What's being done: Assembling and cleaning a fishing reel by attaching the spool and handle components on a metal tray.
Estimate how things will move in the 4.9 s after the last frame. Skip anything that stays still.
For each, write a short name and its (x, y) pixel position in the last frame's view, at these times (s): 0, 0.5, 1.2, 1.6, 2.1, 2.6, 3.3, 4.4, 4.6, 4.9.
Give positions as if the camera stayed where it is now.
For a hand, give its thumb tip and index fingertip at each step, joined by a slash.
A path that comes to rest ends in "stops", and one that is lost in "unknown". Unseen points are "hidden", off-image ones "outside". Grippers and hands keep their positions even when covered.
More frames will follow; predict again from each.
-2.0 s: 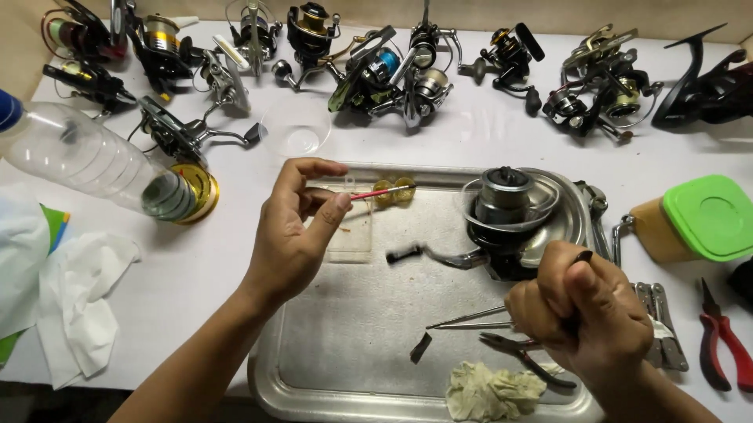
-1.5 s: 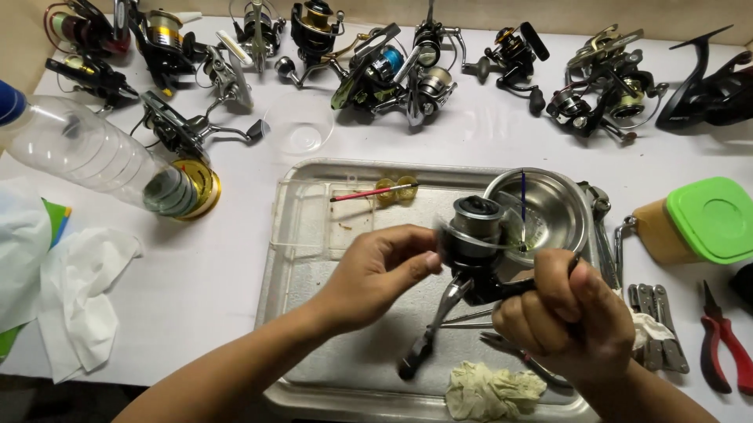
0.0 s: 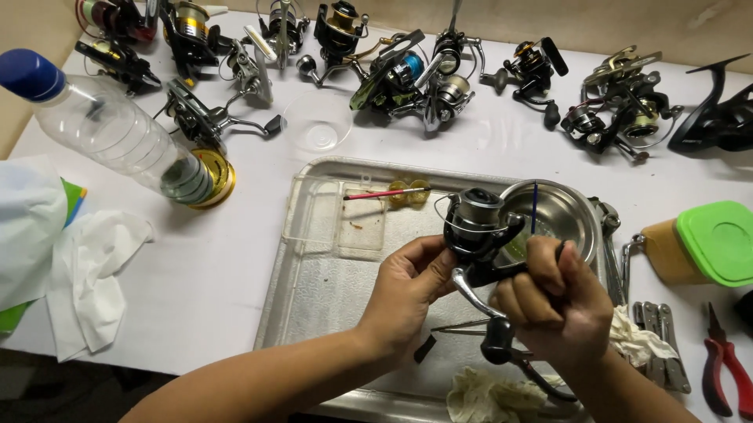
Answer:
black and silver spinning reel: (475, 244) (487, 248) (497, 241) (524, 236) (500, 260) (484, 255) (472, 254) (481, 254) (525, 228) (528, 226)
left hand: (454, 255)/(461, 243) (458, 254)/(457, 264) (430, 226)/(427, 221) (449, 304)/(443, 292) (440, 255)/(452, 242) (450, 263)/(455, 262) (446, 262)/(458, 250) (454, 251)/(473, 257) (446, 258)/(453, 273) (472, 312)/(464, 290)
right hand: (570, 251)/(557, 293) (581, 263)/(562, 309) (542, 280)/(527, 319) (604, 278)/(580, 314) (611, 291)/(586, 333) (607, 277)/(588, 321) (587, 271)/(570, 313) (590, 287)/(569, 327) (601, 276)/(575, 311) (585, 266)/(565, 300)

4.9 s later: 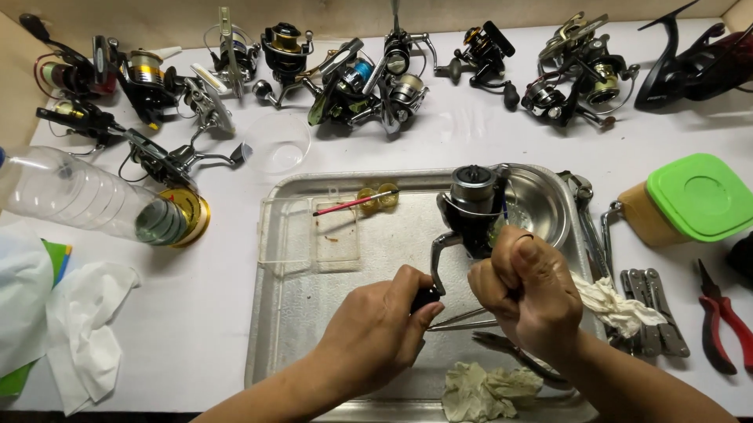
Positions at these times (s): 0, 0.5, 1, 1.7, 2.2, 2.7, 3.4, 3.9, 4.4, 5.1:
black and silver spinning reel: (473, 215) (461, 219) (439, 229) (414, 259) (406, 263) (407, 257) (420, 253) (418, 260) stops
white wet wipe: (87, 329) (87, 329) (87, 329) (87, 329) (87, 329) (87, 329) (110, 271) (329, 267) (462, 292) (508, 248)
left hand: (437, 308)/(428, 288) (440, 307)/(425, 298) (426, 323)/(417, 311) (379, 281)/(366, 275) (351, 293)/(359, 274) (226, 332)/(226, 318) (103, 302)/(102, 297) (303, 269)/(325, 222) (425, 264)/(463, 266) (460, 239)/(482, 176)
right hand: (521, 249)/(513, 285) (501, 253)/(499, 291) (490, 268)/(490, 304) (450, 264)/(458, 299) (435, 270)/(431, 299) (429, 255)/(431, 282) (418, 277)/(425, 285) (482, 267)/(484, 245) (441, 259)/(449, 253) (493, 215)/(482, 229)

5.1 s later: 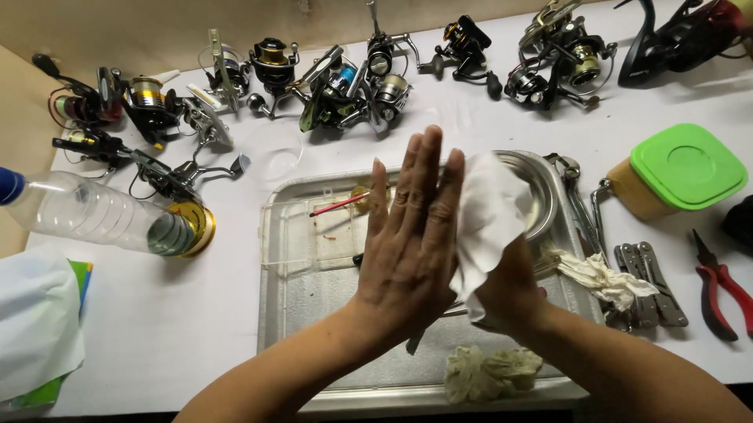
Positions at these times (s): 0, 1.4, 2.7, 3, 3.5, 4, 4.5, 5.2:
black and silver spinning reel: (397, 245) (397, 245) (391, 268) (410, 260) (402, 254) (394, 249) (386, 244) (386, 244)
white wet wipe: (485, 229) (457, 284) (409, 271) (456, 230) (419, 247) (403, 270) (396, 270) (411, 333)
left hand: (443, 226)/(455, 164) (410, 265)/(438, 199) (334, 272)/(309, 236) (323, 268)/(296, 224) (387, 274)/(377, 241) (410, 279)/(387, 262) (372, 270)/(371, 249) (363, 298)/(379, 280)
right hand: (465, 199)/(458, 213) (436, 257)/(428, 175) (419, 246)/(415, 235) (469, 191)/(450, 196) (428, 223)/(415, 219) (408, 251)/(395, 245) (417, 263)/(408, 257) (439, 378)/(441, 371)

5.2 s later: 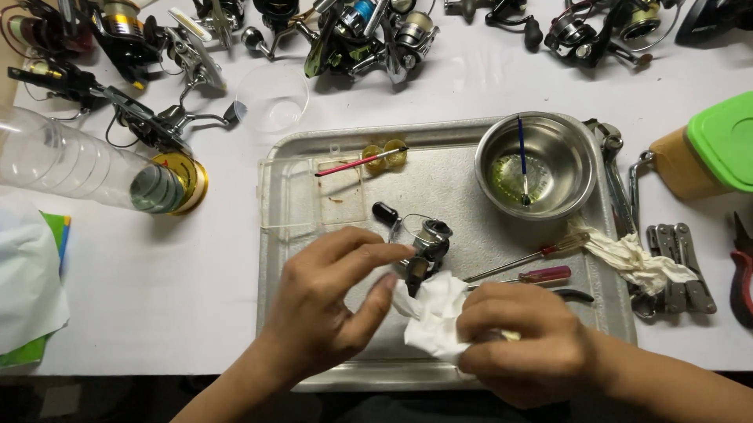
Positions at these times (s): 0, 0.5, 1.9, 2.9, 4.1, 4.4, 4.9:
black and silver spinning reel: (422, 250) (430, 250) (436, 201) (438, 233) (439, 148) (420, 140) (449, 199)
white wet wipe: (438, 315) (475, 335) (443, 265) (474, 221) (469, 199) (498, 161) (462, 184)
left hand: (386, 275)/(405, 255) (440, 287)/(440, 265) (449, 204)/(420, 188) (464, 192)/(467, 175) (427, 160)/(412, 165) (405, 134)/(389, 154) (462, 199)/(421, 204)
right hand: (472, 369)/(470, 357) (505, 319)/(489, 332) (439, 210)/(438, 218) (454, 225)/(474, 240) (473, 197)/(493, 183) (501, 155)/(500, 130) (475, 183)/(454, 170)

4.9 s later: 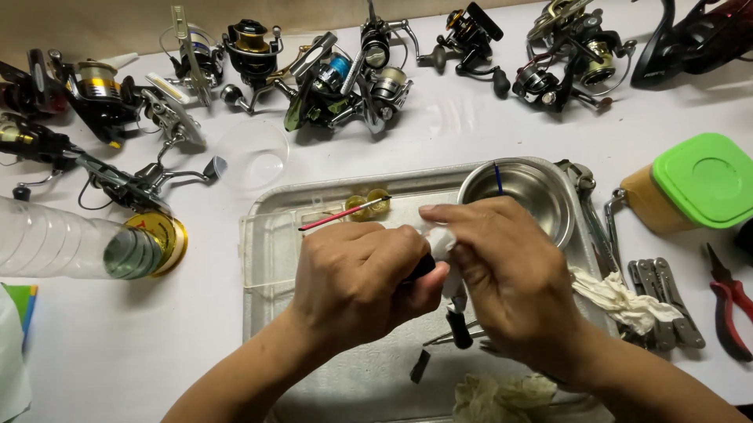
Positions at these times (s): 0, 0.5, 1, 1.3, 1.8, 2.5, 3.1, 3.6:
black and silver spinning reel: (431, 268) (437, 282) (433, 274) (432, 252) (400, 205) (411, 224) (414, 214) (393, 221)
white wet wipe: (442, 249) (447, 234) (452, 219) (455, 210) (438, 235) (443, 260) (435, 265) (457, 236)
left hand: (443, 270)/(403, 271) (448, 269)/(412, 271) (451, 277)/(420, 259) (437, 242)/(390, 255) (387, 209)/(356, 244) (426, 262)/(405, 288) (397, 224)/(362, 252) (340, 174)/(319, 198)
right hand: (455, 250)/(433, 233) (435, 283)/(417, 259) (441, 279)/(419, 254) (468, 228)/(447, 217) (462, 242)/(431, 230) (441, 245)/(458, 243) (453, 278)/(483, 260) (471, 246)/(480, 238)

